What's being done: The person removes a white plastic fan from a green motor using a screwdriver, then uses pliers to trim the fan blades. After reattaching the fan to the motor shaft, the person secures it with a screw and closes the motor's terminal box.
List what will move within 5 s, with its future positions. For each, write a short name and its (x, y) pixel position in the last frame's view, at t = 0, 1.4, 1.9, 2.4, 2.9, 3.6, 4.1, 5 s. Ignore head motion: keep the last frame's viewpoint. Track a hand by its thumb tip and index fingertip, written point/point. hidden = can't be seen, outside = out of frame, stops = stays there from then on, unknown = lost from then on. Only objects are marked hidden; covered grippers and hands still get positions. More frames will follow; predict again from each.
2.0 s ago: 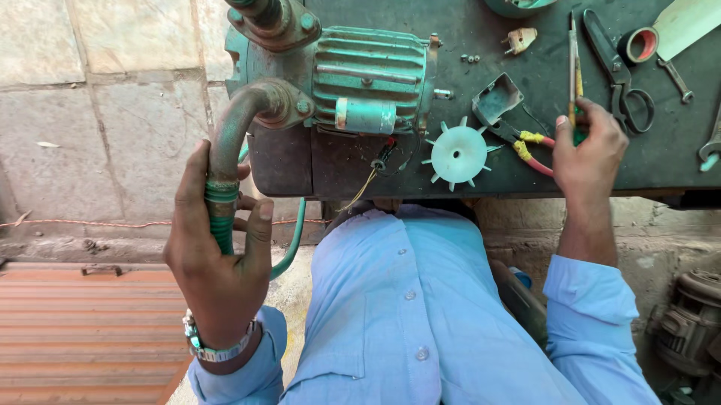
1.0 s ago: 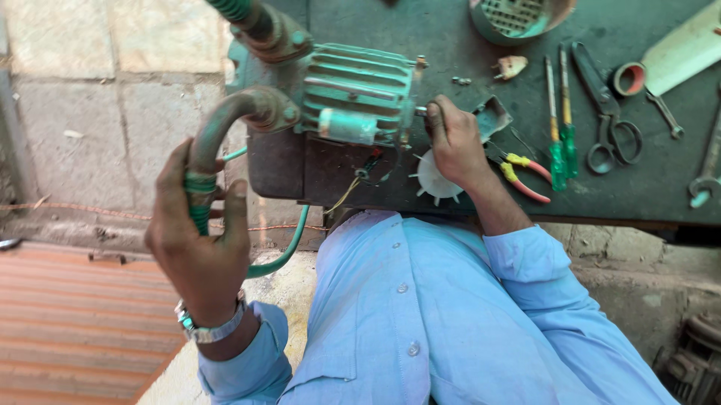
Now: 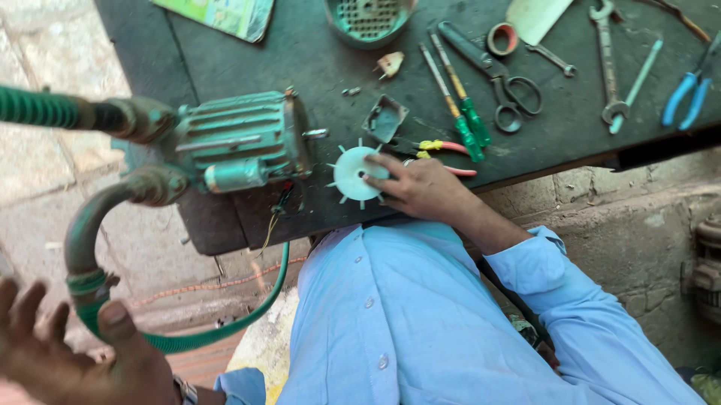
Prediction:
white plastic fan: (359, 173) (425, 155) (473, 140) (472, 130) (475, 173) (439, 186) (334, 206) (357, 218)
small wooden stick: hidden hidden outside outside (595, 123) (520, 240) (561, 109) (602, 49)
thin metal pin: (406, 162) (406, 162) (406, 162) (406, 162) (406, 162) (406, 162) (406, 162) (397, 186)
left hand: (129, 300)/(23, 295) (433, 170)/(437, 144) (478, 145)/(479, 126) (464, 152)/(472, 112) (487, 204)/(481, 165) (427, 204)/(424, 165) (340, 232)/(299, 181) (339, 239)/(322, 190)
right hand: (389, 203)/(366, 180) (709, 12)/(673, 22) outside outside (588, 108)/(597, 96) (500, 208)/(516, 207) (573, 109)/(581, 91) (404, 189)/(400, 182)

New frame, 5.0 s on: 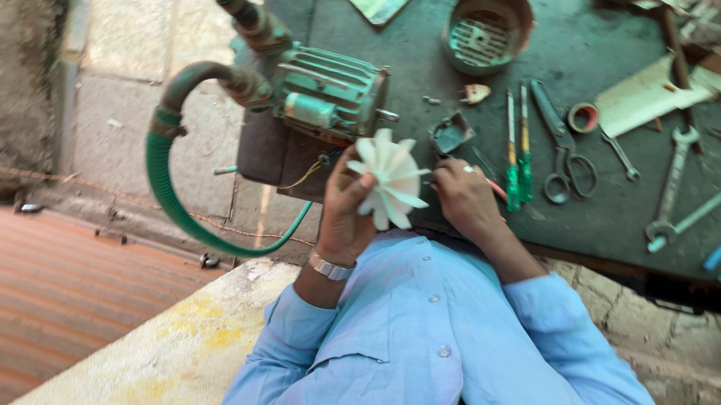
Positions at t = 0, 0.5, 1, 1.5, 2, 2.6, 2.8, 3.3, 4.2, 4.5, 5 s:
white plastic fan: (386, 178) (413, 189) (418, 189) (420, 183) (426, 180) (387, 166) (388, 168) (409, 171) (412, 169) (413, 170) (415, 160)
red and yellow pliers: (491, 187) (491, 187) (491, 187) (491, 187) (491, 187) (491, 187) (491, 187) (462, 177) (518, 204) (527, 203) (487, 203)
left hand: (367, 178)/(370, 141) (400, 200)/(401, 158) (409, 203)/(405, 164) (414, 200)/(407, 162) (427, 197)/(412, 164) (378, 175)/(375, 150) (387, 176)/(383, 149) (399, 181)/(395, 150) (418, 180)/(394, 174) (420, 181)/(395, 173) (393, 165)/(405, 148)
right hand: (434, 186)/(434, 179) (452, 218)/(466, 206) (448, 210)/(462, 199) (449, 206)/(466, 198) (448, 200)/(463, 194) (608, 157)/(612, 154) (593, 169)/(599, 165) (461, 198)/(473, 174) (502, 234)/(526, 171) (511, 231)/(534, 167) (480, 242)/(489, 176)

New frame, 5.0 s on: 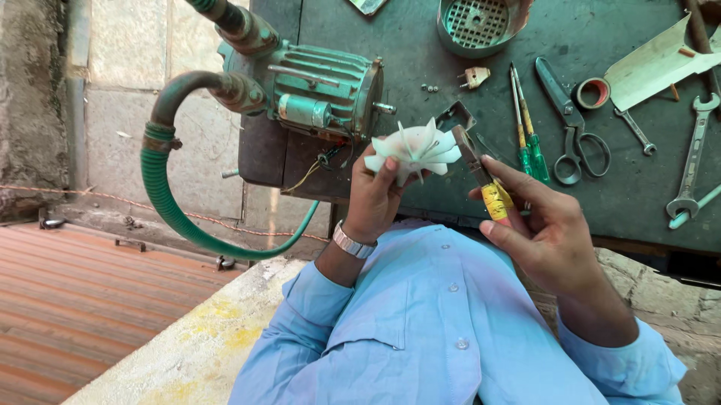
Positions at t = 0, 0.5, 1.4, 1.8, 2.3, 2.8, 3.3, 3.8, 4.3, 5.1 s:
white plastic fan: (413, 151) (408, 156) (408, 151) (409, 154) (407, 147) (407, 119) (447, 190) (426, 165) (425, 149) (424, 150)
red and yellow pliers: (490, 189) (450, 218) hidden (510, 247) hidden hidden (583, 223) (509, 190) (477, 207) (508, 198)
left hand: (390, 158)/(403, 139) (379, 166)/(398, 145) (384, 165)/(396, 141) (391, 173)/(403, 146) (384, 168)/(397, 134) (372, 137)/(396, 119) (449, 204)/(446, 158) (424, 176)/(421, 159) (427, 165)/(419, 141) (423, 165)/(419, 139)
right hand: (486, 230)/(490, 161) (478, 254)/(479, 176) (493, 235)/(530, 152) (459, 262)/(455, 187) (474, 235)/(486, 173) (535, 226)/(562, 138) (501, 174)/(517, 146) (486, 193)/(495, 141) (462, 206)/(455, 152) (455, 208)/(455, 143)

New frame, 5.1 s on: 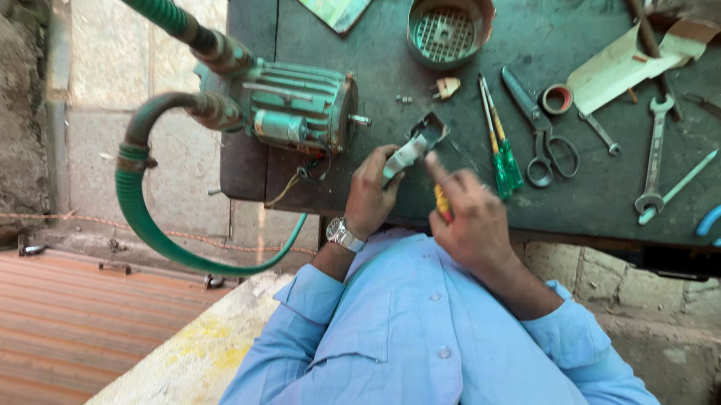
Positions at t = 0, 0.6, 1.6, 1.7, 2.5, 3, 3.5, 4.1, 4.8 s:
white plastic fan: (403, 159) (397, 152) (414, 148) (415, 148) (404, 140) (400, 141) (407, 144) (403, 143) (395, 143)
red and yellow pliers: (440, 195) (454, 182) (462, 203) (463, 203) (458, 185) (460, 213) (455, 211) (446, 199) (445, 184)
thin metal pin: hidden hidden (430, 167) (428, 167) (422, 170) (419, 172) (414, 176) hidden hidden
left hand: (403, 173)/(397, 149) (399, 165)/(386, 148) (400, 150)/(394, 123) (399, 152)/(395, 124) (398, 146)/(388, 129) (375, 151)/(372, 118) (377, 140)/(385, 121) (389, 140)/(389, 128) (378, 140)/(377, 131)
right hand: (435, 213)/(429, 151) (454, 200)/(455, 139) (464, 211)/(445, 190) (467, 222)/(447, 192) (457, 194)/(456, 161) (470, 225)/(437, 212) (461, 225)/(432, 211) (439, 216)/(436, 186) (447, 191)/(442, 165)

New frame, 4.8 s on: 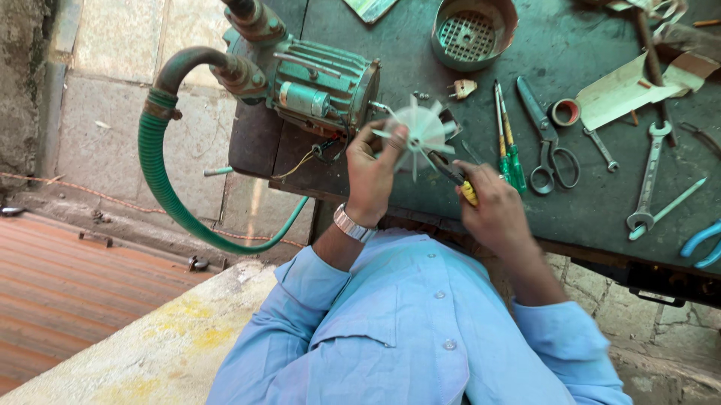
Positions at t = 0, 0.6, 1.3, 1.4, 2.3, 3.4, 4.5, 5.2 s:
white plastic fan: (417, 136) (421, 136) (424, 139) (425, 133) (435, 141) (372, 135) (363, 161) (361, 135)
red and yellow pliers: (460, 183) (464, 206) (460, 197) (459, 191) (482, 189) (468, 195) (487, 160) (504, 174)
left hand: (401, 130)/(400, 122) (388, 126)/(396, 114) (399, 132)/(403, 118) (404, 130)/(406, 116) (416, 134)/(413, 122) (338, 127)/(361, 108) (351, 177)/(335, 159) (363, 168)/(354, 128)
right hand: (460, 191)/(459, 164) (465, 216)/(438, 208) (460, 213)/(439, 210) (446, 217)/(440, 210) (490, 193)/(491, 178) (475, 209)/(482, 197) (488, 180)/(500, 149) (343, 178)/(396, 99)

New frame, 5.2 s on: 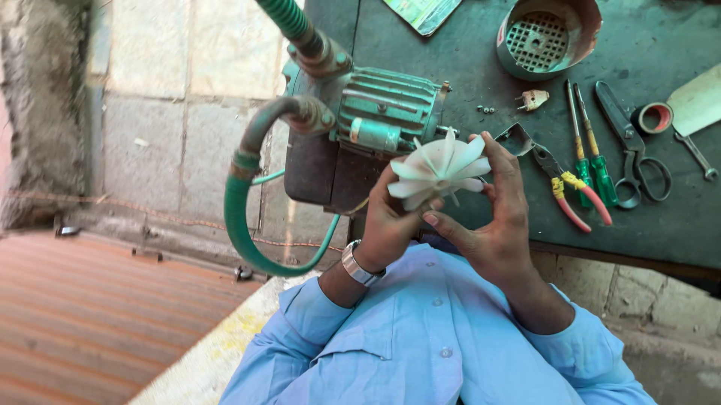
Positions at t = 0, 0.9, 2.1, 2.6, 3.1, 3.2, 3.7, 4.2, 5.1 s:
white plastic fan: (439, 169) (474, 172) (456, 123) (451, 117) (453, 118) (451, 116) (452, 120) (455, 120) (454, 126)
green pump motor with hoses: (377, 109) (377, 109) (370, 96) (364, 102) (370, 105) (368, 105) (371, 113) (375, 111) (369, 109)
left hand: (438, 200)/(424, 156) (456, 228)/(452, 184) (266, 122)/(250, 105) (262, 123)/(241, 106) (267, 116)/(242, 102) (266, 115)/(241, 102) (264, 128)/(241, 115) (266, 131)/(243, 116) (262, 125)/(238, 118)
right hand: (428, 218)/(486, 135) (451, 188)/(476, 161) (456, 145)/(458, 93) (459, 138)/(455, 91) (456, 137)/(458, 92) (455, 134)/(455, 90) (454, 134)/(454, 96) (458, 135)/(458, 98) (462, 143)/(462, 108)

